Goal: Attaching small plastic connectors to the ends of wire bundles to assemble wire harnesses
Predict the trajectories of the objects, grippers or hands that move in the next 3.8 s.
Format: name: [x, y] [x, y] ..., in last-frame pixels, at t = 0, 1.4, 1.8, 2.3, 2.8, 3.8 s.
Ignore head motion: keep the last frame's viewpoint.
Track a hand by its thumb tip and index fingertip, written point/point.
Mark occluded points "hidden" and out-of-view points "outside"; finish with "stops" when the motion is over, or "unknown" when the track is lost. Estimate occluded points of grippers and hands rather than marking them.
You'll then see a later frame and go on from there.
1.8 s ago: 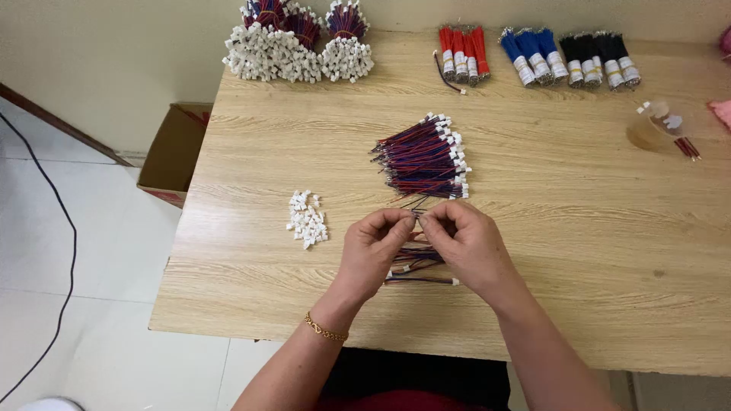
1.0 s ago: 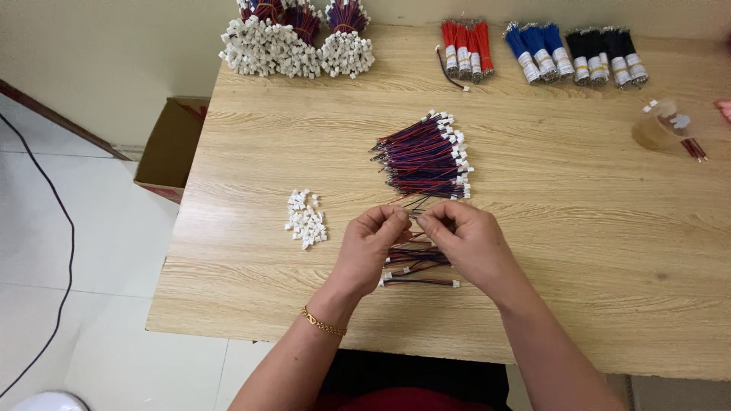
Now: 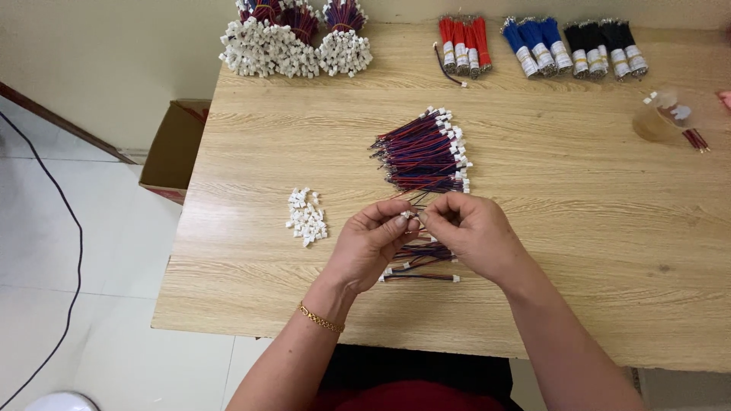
left hand: [405, 220]/[405, 207] [406, 217]/[409, 205] [404, 217]/[407, 204] [406, 215]/[407, 203] [412, 213]/[414, 199] [377, 235]/[387, 221]
right hand: [425, 219]/[427, 223] [419, 225]/[417, 219] [421, 219]/[423, 219] [418, 215]/[421, 219] [418, 213]/[419, 214] [482, 216]/[483, 208]

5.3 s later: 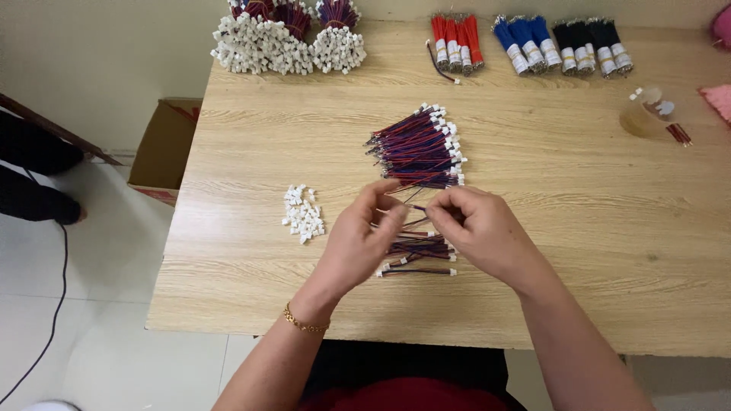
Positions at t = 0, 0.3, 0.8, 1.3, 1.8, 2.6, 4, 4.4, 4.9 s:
left hand: [400, 211]/[397, 184] [407, 212]/[410, 211] [403, 213]/[405, 212] [329, 199]/[331, 189] [315, 187]/[316, 186] [399, 204]/[413, 199] [397, 197]/[410, 196] [400, 200]/[412, 197] [398, 203]/[409, 200]
right hand: [431, 216]/[429, 216] [428, 217]/[428, 220] [424, 214]/[422, 212] [423, 209]/[423, 213] [426, 205]/[423, 205] [426, 218]/[429, 220] [413, 220]/[408, 220] [420, 212]/[423, 216] [418, 207]/[421, 214]

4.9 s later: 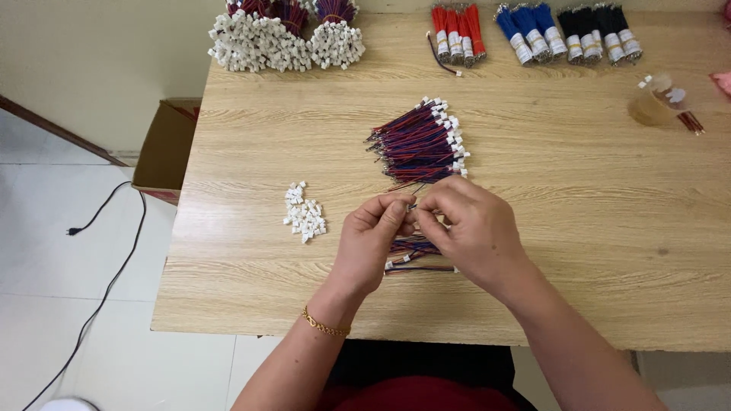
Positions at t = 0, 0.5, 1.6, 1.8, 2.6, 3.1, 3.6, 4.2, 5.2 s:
red, blue and black wire harness: hidden [430, 185] [438, 192] [440, 202] [408, 220] [412, 216] [411, 220] [405, 225] [425, 217]
left hand: [399, 203]/[410, 199] [381, 220]/[383, 218] [443, 202]/[440, 168] [434, 210]/[441, 200] [403, 223]/[404, 228] [405, 213]/[406, 213] [406, 218]/[403, 212] [392, 221]/[395, 221] [291, 210]/[285, 197]
right hand: [419, 207]/[422, 214] [465, 191]/[469, 185] [447, 193]/[445, 187] [449, 204]/[448, 208] [414, 220]/[408, 220] [420, 216]/[416, 219] [413, 214]/[408, 209] [409, 228]/[409, 222] [418, 220]/[418, 218]

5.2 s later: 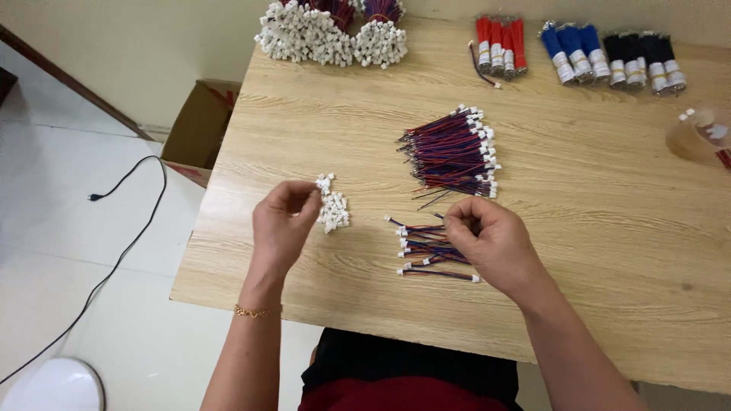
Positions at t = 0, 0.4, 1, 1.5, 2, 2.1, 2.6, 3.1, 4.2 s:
small white plastic connector: hidden [418, 217] [423, 215] [423, 222] stops
left hand: [321, 199]/[317, 186] [424, 224]/[422, 209] [417, 218]/[424, 207] [415, 225]/[420, 214] [418, 228]/[422, 219] [419, 228]/[423, 218] [426, 231]/[430, 223] [419, 223]/[424, 215] [420, 225]/[426, 217]
right hand: [446, 223]/[447, 221] [452, 229]/[455, 229] [450, 235]/[455, 236] [445, 236]/[449, 235] [446, 236]/[452, 237] [446, 236]/[452, 236] [445, 235]/[452, 235] [439, 238]/[433, 230] [447, 233]/[456, 237]

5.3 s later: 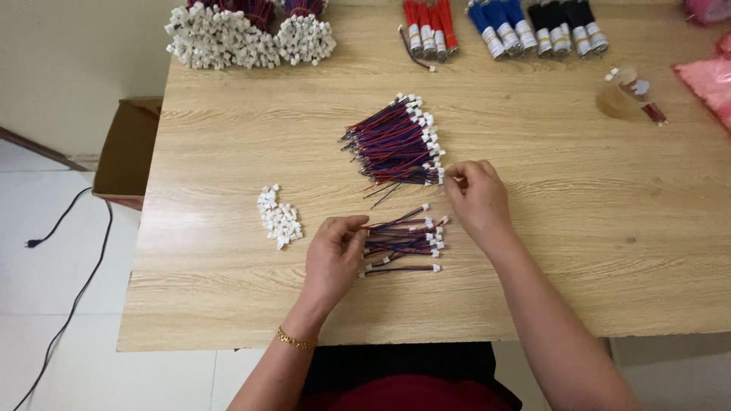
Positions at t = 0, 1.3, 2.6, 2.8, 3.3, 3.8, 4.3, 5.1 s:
red, blue and black wire harness: hidden [402, 172] [399, 213] [389, 225] [388, 216] [391, 221] [393, 216] [387, 219]
left hand: [362, 232]/[366, 220] [374, 216]/[378, 196] [378, 218]/[380, 218] [388, 226]/[386, 227] [382, 211]/[382, 207] [384, 212]/[389, 209] [387, 213]/[392, 211] [371, 214]/[377, 213]
right hand: [449, 180]/[451, 172] [421, 176]/[426, 169] [412, 214]/[409, 206] [396, 223]/[395, 221] [392, 219]/[390, 219] [394, 219]/[395, 229] [400, 219]/[401, 228] [396, 224]/[390, 214]

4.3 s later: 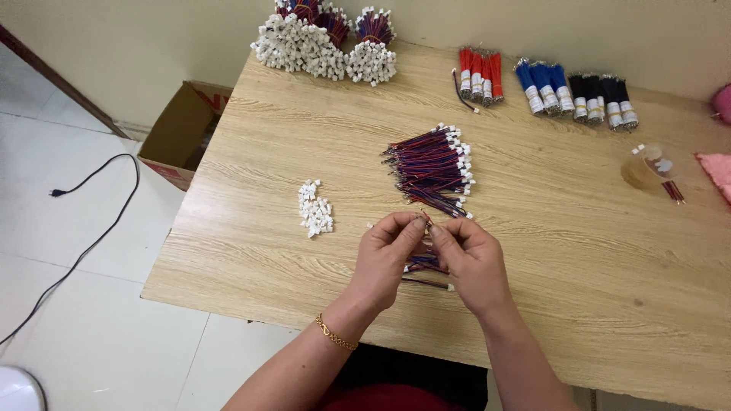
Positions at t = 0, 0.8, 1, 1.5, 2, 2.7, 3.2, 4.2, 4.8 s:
red, blue and black wire harness: [427, 226] [422, 227] [415, 236] [429, 247] [420, 250] [417, 246] [420, 252] stops
small white plastic connector: hidden hidden hidden hidden hidden [394, 238] [396, 244] [403, 252] [400, 245]
left hand: [423, 222]/[426, 222] [409, 219]/[414, 220] [405, 229]/[409, 226] [302, 234]/[299, 224] [314, 234]/[310, 231] [393, 236]/[401, 229] [394, 248]/[398, 237] [400, 255]/[402, 246] [398, 247]/[404, 238]
right hand: [434, 229]/[432, 239] [429, 233]/[425, 223] [420, 236]/[417, 237] [416, 247]/[417, 245] [406, 247]/[405, 244] [411, 251]/[414, 249] [412, 253]/[415, 255] [409, 255]/[413, 258] [412, 261]/[411, 257]

